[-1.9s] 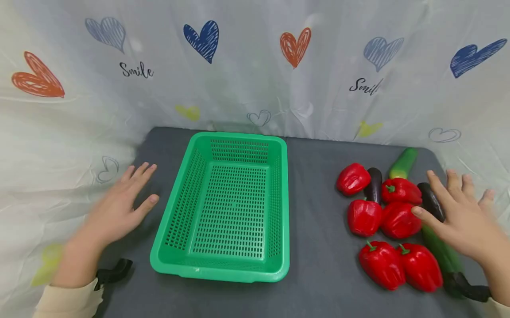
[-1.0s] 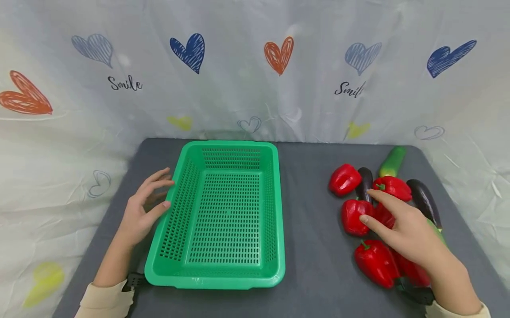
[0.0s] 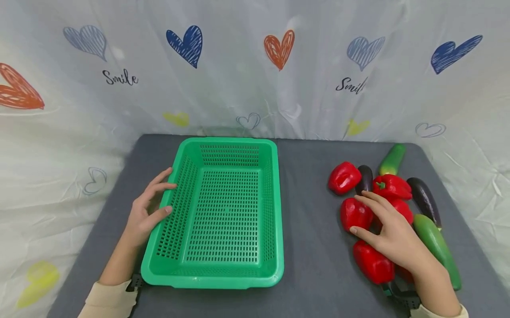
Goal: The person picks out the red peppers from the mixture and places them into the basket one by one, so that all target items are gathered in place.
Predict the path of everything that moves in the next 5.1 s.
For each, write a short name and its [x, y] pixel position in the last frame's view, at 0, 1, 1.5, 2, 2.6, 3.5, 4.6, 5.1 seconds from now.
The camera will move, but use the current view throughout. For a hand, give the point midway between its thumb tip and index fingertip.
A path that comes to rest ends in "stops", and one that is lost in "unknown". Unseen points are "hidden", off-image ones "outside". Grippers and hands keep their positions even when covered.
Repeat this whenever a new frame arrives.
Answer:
red bell pepper: [356, 215] [356, 214] [355, 212] [355, 209] [349, 206] [319, 201] [287, 190] [274, 187]
right hand: [351, 215] [350, 216] [349, 214] [350, 212] [344, 206] [314, 202] [279, 193] [264, 188]

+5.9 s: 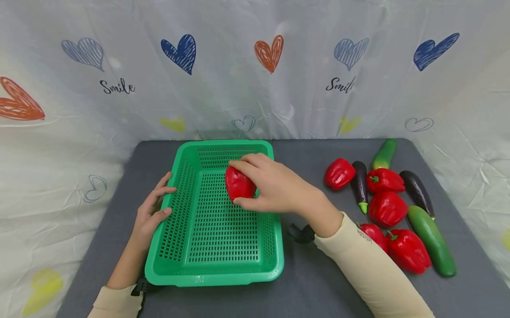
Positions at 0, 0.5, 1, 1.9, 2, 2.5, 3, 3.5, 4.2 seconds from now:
red bell pepper: [241, 184] [226, 188] [216, 191] [201, 205] [200, 208] [194, 219] [190, 227] [188, 235] [188, 242]
right hand: [231, 184] [215, 187] [206, 192] [191, 206] [190, 209] [183, 219] [180, 228] [178, 235] [178, 245]

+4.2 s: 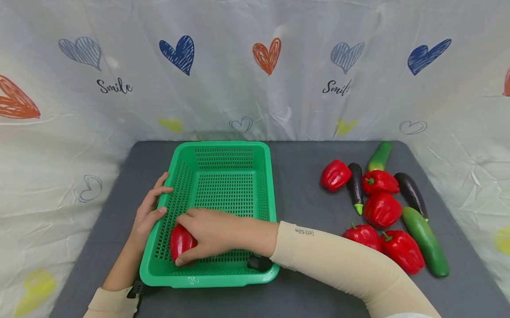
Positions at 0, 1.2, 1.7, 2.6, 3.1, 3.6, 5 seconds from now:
right hand: [174, 246] [178, 245] [178, 244] [179, 235] [179, 230] [181, 226] unknown

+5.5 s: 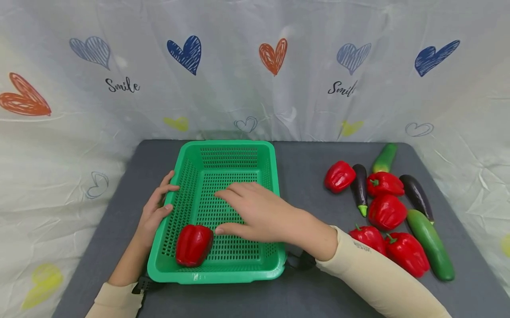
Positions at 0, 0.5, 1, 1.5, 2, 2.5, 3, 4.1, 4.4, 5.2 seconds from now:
right hand: [215, 214] [227, 214] [241, 216] [257, 221] [274, 227] [297, 229] [321, 231] [354, 241] [357, 248] [360, 251]

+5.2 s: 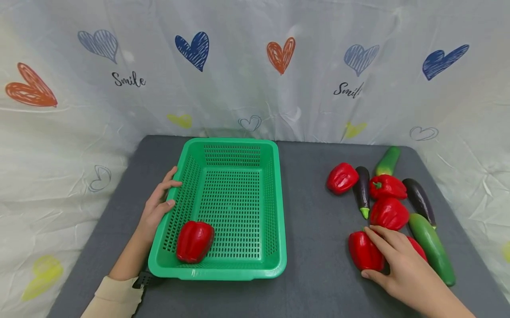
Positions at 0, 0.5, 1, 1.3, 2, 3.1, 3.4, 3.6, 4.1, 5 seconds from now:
red bell pepper: [366, 252] [364, 251] [356, 248] [351, 246] [333, 235] [313, 220] [308, 218] [307, 217] [297, 216] [263, 211]
right hand: [361, 254] [358, 254] [350, 252] [345, 250] [328, 239] [307, 224] [303, 222] [300, 222] [289, 221] [254, 215]

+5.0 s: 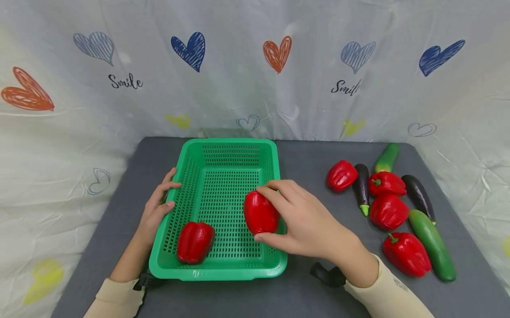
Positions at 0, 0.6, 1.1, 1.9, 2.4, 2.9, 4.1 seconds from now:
red bell pepper: [262, 212] [250, 207] [241, 204] [230, 198] [220, 196] [218, 197] [228, 221]
right hand: [254, 216] [241, 210] [232, 207] [221, 201] [211, 198] [209, 198] [219, 226]

